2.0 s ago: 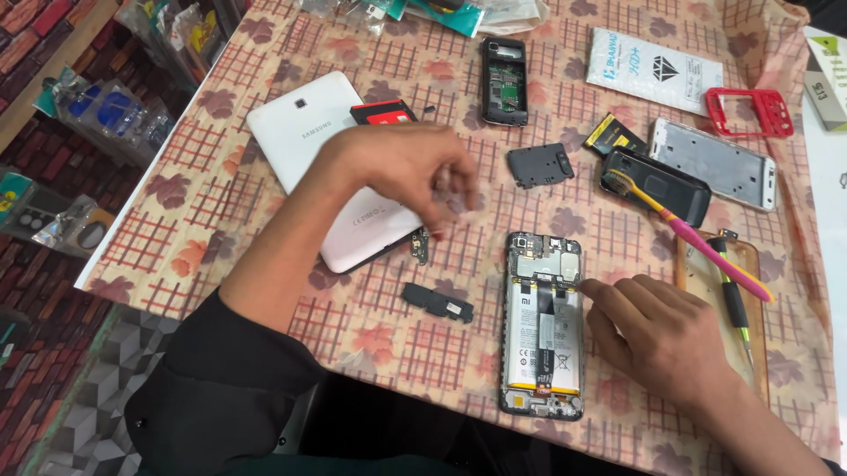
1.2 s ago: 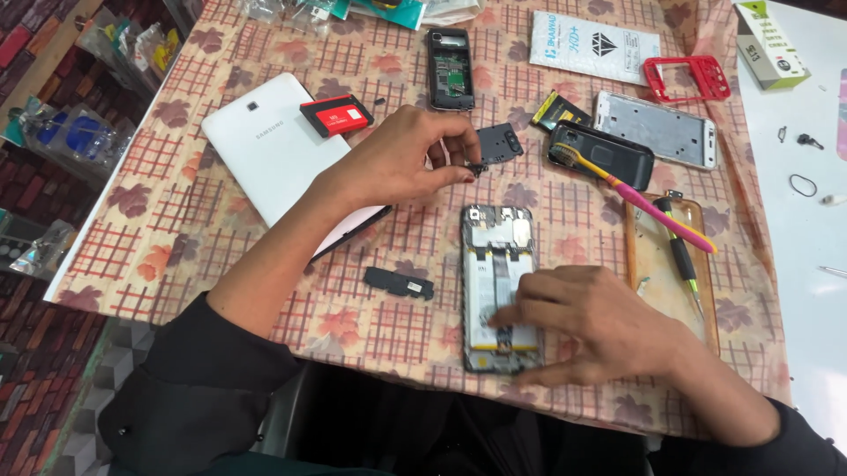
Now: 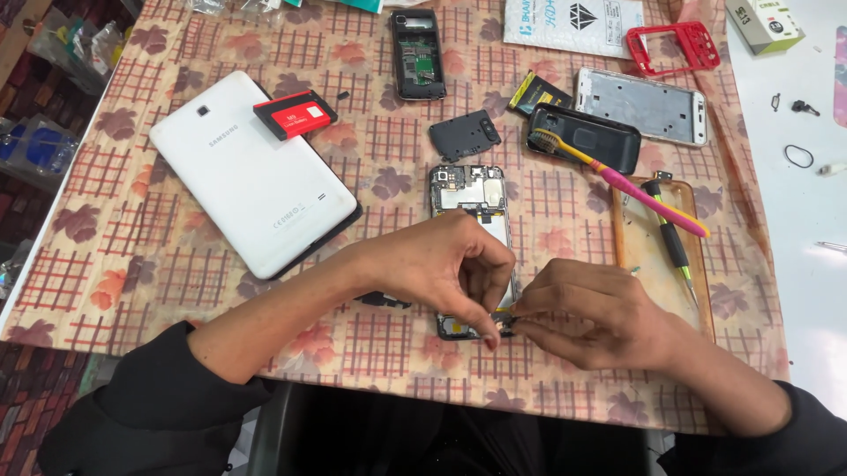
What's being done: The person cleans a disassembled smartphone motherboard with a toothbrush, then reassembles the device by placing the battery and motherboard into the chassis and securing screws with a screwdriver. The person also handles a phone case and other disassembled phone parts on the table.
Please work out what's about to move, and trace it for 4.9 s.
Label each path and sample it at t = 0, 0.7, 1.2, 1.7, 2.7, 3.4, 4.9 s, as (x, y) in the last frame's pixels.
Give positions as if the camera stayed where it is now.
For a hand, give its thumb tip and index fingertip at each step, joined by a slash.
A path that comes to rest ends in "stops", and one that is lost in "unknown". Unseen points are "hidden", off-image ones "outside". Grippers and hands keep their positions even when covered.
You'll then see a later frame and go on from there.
small charging circuit board: (506, 321) (510, 313) (507, 318) (502, 359) (492, 335) stops
left hand: (490, 336)/(477, 312) (500, 342)/(511, 283) (507, 338)/(498, 308) (506, 349)/(511, 311) (483, 337)/(482, 320) (484, 366)/(472, 323) (490, 360)/(465, 327)
right hand: (525, 329)/(527, 309) (538, 314)/(531, 289) (528, 335)/(529, 318) (519, 362)/(520, 342) (522, 335)/(528, 329) (525, 331)/(532, 322) (525, 347)/(522, 326)

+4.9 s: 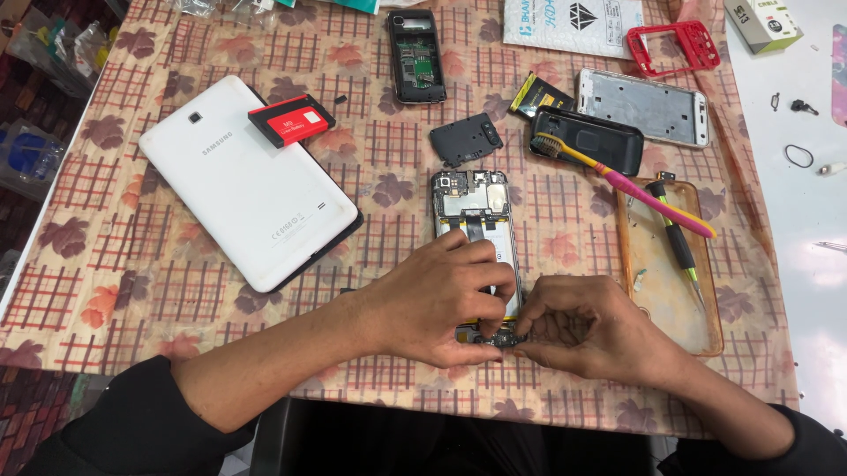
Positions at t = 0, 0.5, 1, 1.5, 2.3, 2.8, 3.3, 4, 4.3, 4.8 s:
left hand: (492, 369)/(466, 336) (494, 362)/(489, 328) (490, 360)/(489, 321) (487, 375)/(462, 328) (491, 369)/(473, 331) (494, 369)/(479, 331) (490, 366)/(461, 334) (495, 273)/(463, 257) (472, 218)/(450, 206) (415, 164)/(397, 154)
right hand: (526, 355)/(523, 334) (531, 352)/(534, 334) (522, 360)/(519, 337) (528, 359)/(521, 337) (526, 358)/(518, 337) (531, 348)/(519, 337) (525, 340)/(540, 348) (524, 320)/(522, 328) (514, 339)/(527, 341) (519, 333)/(518, 327)

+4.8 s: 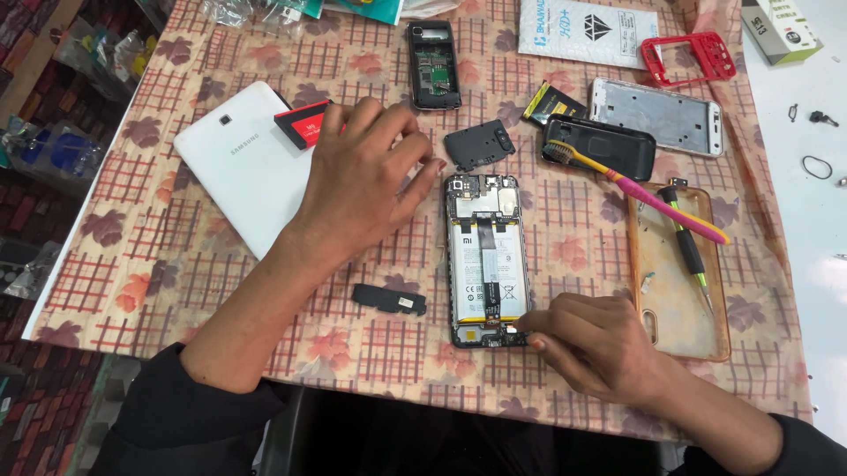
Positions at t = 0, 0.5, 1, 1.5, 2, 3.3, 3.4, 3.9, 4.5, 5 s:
narrow black speaker cover: (389, 300) (389, 300) (384, 324) (499, 335) (485, 337) stops
pink and yellow toothbrush: (634, 189) (634, 189) (634, 189) (634, 189) (634, 189) (634, 189) (649, 189) (657, 238) (560, 246) (560, 246)
black and green screwdriver: (690, 251) (690, 251) (690, 251) (690, 251) (690, 251) (690, 251) (694, 256) (706, 239) (724, 168) (735, 169)
left hand: (434, 169)/(417, 158) (436, 188)/(453, 172) (441, 197)/(454, 177) (447, 203)/(453, 181) (453, 203)/(457, 185) (469, 345)/(510, 329) (462, 339)/(505, 327) (463, 340)/(501, 327) (457, 340)/(505, 327) (451, 341)/(512, 331)
right hand: (530, 335)/(529, 329) (452, 359)/(426, 323) (413, 355)/(389, 338) (529, 352)/(504, 317) (516, 357)/(499, 337) (676, 255)/(715, 248) (676, 252)/(695, 239) (705, 224)/(696, 217) (730, 151)/(735, 138) (749, 163)/(821, 113)

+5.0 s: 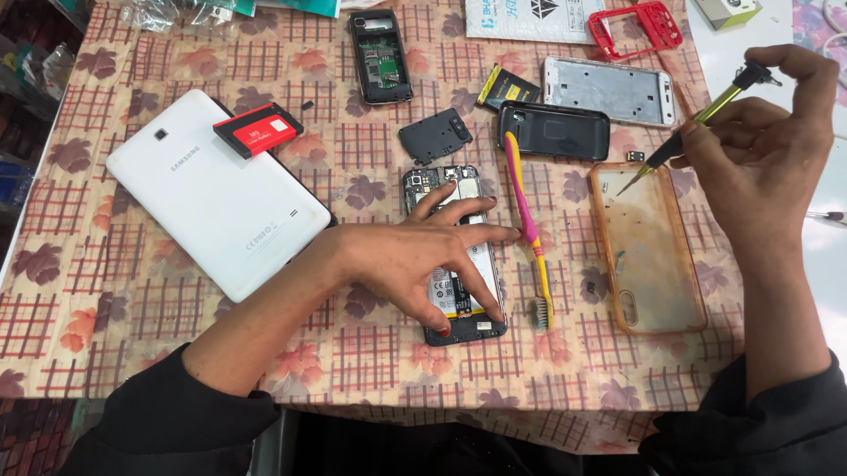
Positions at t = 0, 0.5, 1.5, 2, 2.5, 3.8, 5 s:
black and green screwdriver: (682, 136) (667, 140) (543, 267) (539, 271) (537, 271) (531, 308) (522, 317)
right hand: (697, 128)/(757, 73) (679, 132)/(729, 83) (559, 275)/(601, 208) (551, 283)/(597, 219) (552, 278)/(594, 214) (534, 341)/(558, 288) (505, 352)/(559, 294)

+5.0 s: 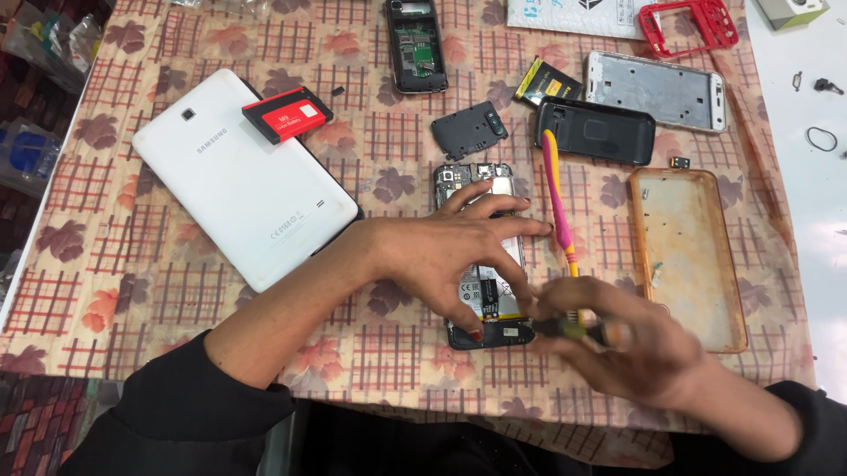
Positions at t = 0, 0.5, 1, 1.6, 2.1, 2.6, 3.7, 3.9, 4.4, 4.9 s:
black and green screwdriver: (569, 327) (568, 317) (582, 308) (734, 149) (718, 150) (714, 154) (564, 303) (565, 302) (564, 299) (559, 311)
left hand: (462, 347)/(518, 318) (446, 354)/(520, 314) (445, 353)/(516, 315) (449, 341)/(520, 314) (447, 340)/(518, 313) (448, 338)/(519, 313) (455, 339)/(519, 305) stops
right hand: (533, 357)/(606, 304) (564, 345)/(595, 299) (548, 343)/(567, 304) (713, 167)/(795, 85) (703, 173)/(779, 98) (698, 174)/(777, 97) (552, 327)/(621, 270) (555, 328)/(622, 272) (553, 322)/(620, 265) (551, 337)/(610, 290)

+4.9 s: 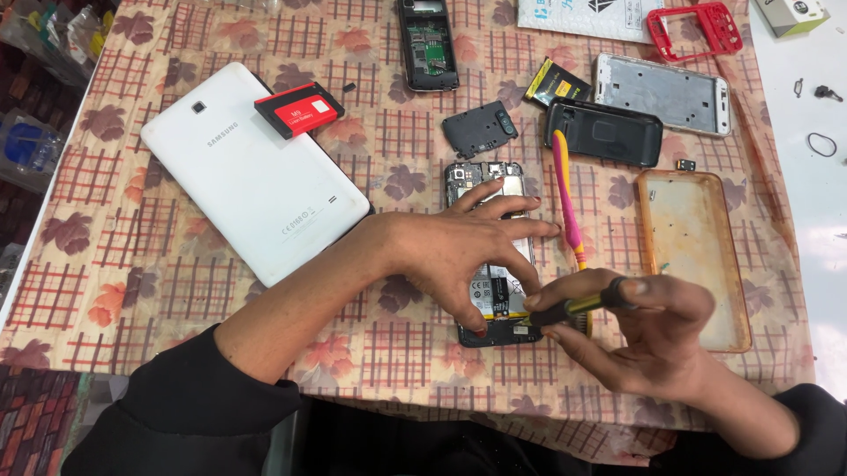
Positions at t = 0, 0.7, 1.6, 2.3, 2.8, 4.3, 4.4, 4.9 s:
black and green screwdriver: (569, 308) (570, 305) (729, 172) (742, 175) (552, 293) (511, 324) stops
left hand: (464, 338)/(527, 303) (455, 337)/(524, 304) (451, 327)/(527, 312) (451, 328)/(526, 311) (458, 329)/(528, 301) stops
right hand: (559, 334)/(623, 287) (563, 336)/(610, 290) (714, 192)/(790, 117) (713, 188)/(732, 154) (539, 320)/(620, 241) (499, 349)/(560, 302) (499, 350)/(560, 300) (501, 358)/(550, 305)

